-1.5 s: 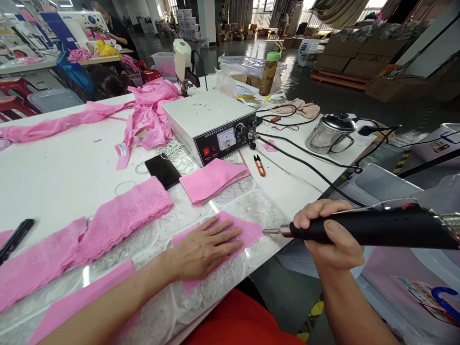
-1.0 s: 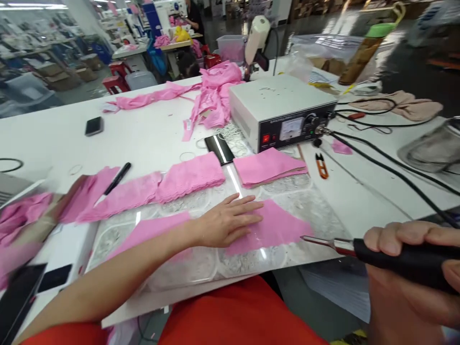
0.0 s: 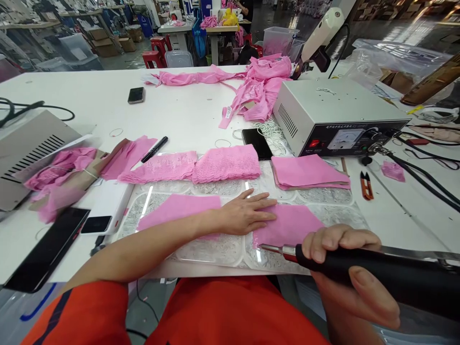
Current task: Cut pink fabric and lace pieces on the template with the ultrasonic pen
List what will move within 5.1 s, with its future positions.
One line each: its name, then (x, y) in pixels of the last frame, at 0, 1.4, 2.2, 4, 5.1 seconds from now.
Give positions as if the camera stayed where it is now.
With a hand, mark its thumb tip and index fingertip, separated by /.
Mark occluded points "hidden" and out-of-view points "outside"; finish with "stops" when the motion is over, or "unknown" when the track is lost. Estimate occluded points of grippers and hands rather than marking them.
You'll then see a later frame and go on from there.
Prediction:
black handheld ultrasonic pen: (388, 272) (302, 258) (281, 249) hidden (201, 235)
left hand: (266, 225)/(275, 219) (189, 251)/(206, 235) (189, 253)/(202, 236) (181, 221)/(187, 215) (168, 225)/(172, 227)
right hand: (356, 268)/(346, 247) (279, 257)/(276, 237) (255, 249)/(253, 231) unknown

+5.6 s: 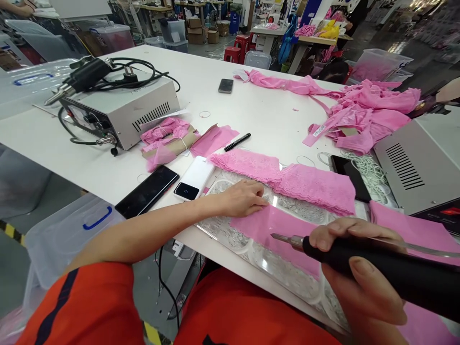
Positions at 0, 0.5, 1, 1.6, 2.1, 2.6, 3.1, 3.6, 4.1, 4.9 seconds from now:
black handheld ultrasonic pen: (392, 270) (351, 257) (338, 253) (327, 248) (326, 248) (322, 241) (319, 236) (327, 230) (399, 207) (386, 203)
left hand: (264, 208)/(266, 207) (260, 208)/(264, 206) (260, 208)/(260, 208) (263, 210)/(263, 206) (264, 208)/(264, 206) (264, 210)/(265, 205) (263, 210)/(265, 204) (259, 198)/(263, 201) (231, 228)/(245, 224) (230, 229)/(244, 226)
right hand: (354, 255)/(355, 235) (320, 247)/(322, 228) (302, 246)/(303, 226) (290, 240)/(292, 225) (290, 241)/(292, 226) unknown

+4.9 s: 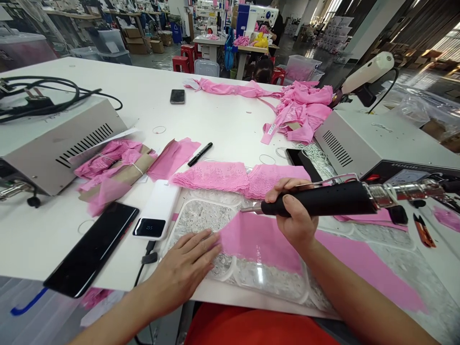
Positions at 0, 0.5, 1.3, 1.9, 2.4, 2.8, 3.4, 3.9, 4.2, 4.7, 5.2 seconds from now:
black handheld ultrasonic pen: (334, 199) (389, 194) outside outside (457, 224) outside (445, 224) outside outside outside outside
left hand: (209, 259)/(224, 249) (205, 260)/(223, 250) (255, 275)/(273, 266) (255, 276)/(271, 266) (255, 275)/(272, 266) (255, 275)/(272, 266) (257, 276)/(271, 265) (260, 281)/(274, 270) (286, 300)/(297, 284) (296, 315)/(304, 288) (295, 315)/(302, 287)
right hand: (283, 196)/(289, 191) (321, 191)/(325, 185) (382, 212)/(388, 206) (378, 210)/(383, 204) (378, 210)/(382, 205) (378, 209)/(382, 204) (371, 210)/(376, 205) (384, 215)/(388, 209) (403, 241)/(402, 232) (414, 257)/(406, 243) (407, 253)/(400, 242)

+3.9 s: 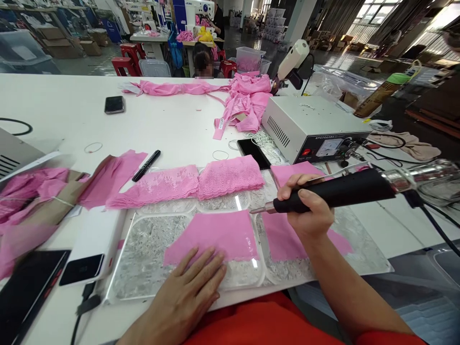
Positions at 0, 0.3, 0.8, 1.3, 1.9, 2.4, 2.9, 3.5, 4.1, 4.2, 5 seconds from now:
black handheld ultrasonic pen: (348, 189) (358, 212) (360, 221) (354, 219) (345, 211) (326, 198) (305, 193) (287, 193) (272, 194) (272, 192) (232, 197)
left hand: (216, 287)/(229, 270) (243, 296)/(252, 276) (253, 307)/(260, 276) (252, 307)/(258, 276) (228, 292)/(233, 267) (194, 286)/(204, 263) (188, 285)/(196, 265) (182, 292)/(190, 271) (182, 296)/(188, 274) (180, 299)/(187, 275) (175, 303)/(178, 278)
right hand: (298, 193)/(300, 187) (311, 213)/(309, 205) (314, 226)/(310, 215) (309, 224)/(306, 216) (298, 212)/(298, 205) (283, 199)/(284, 192) (264, 196)/(267, 190) (248, 197)/(251, 190) (238, 199)/(240, 192) (238, 198)/(240, 191) (203, 206)/(204, 198)

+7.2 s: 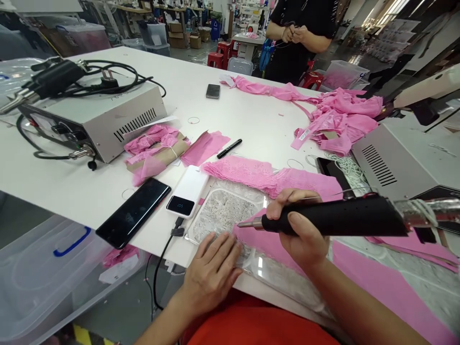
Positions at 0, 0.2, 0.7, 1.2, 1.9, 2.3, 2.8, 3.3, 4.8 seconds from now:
black handheld ultrasonic pen: (342, 218) outside outside outside hidden hidden outside outside outside
left hand: (237, 264)/(242, 246) (238, 261)/(249, 249) (348, 299)/(355, 286) (352, 308)/(354, 290) (350, 275)/(365, 264) (347, 275)/(371, 264) (336, 285)/(358, 274) (346, 305)/(355, 276) (357, 314)/(359, 288)
right hand: (292, 212)/(296, 204) (399, 211)/(400, 192) outside outside outside outside outside outside outside

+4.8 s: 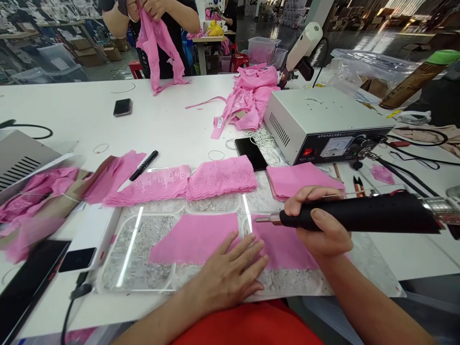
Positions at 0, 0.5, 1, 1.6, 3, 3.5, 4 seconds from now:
black handheld ultrasonic pen: (365, 214) (362, 222) (367, 223) (365, 230) (389, 215) (447, 221) (438, 223)
left hand: (264, 287)/(265, 259) (257, 292)/(260, 272) (259, 293)/(262, 273) (258, 295)/(263, 274) (258, 252)/(262, 231) (255, 250)/(262, 230) (253, 248)/(262, 229)
right hand: (310, 210)/(310, 201) (311, 221)/(307, 210) (317, 227)/(312, 215) (312, 238)/(309, 230) (328, 209)/(330, 203) (372, 209)/(376, 202) (365, 210)/(370, 203)

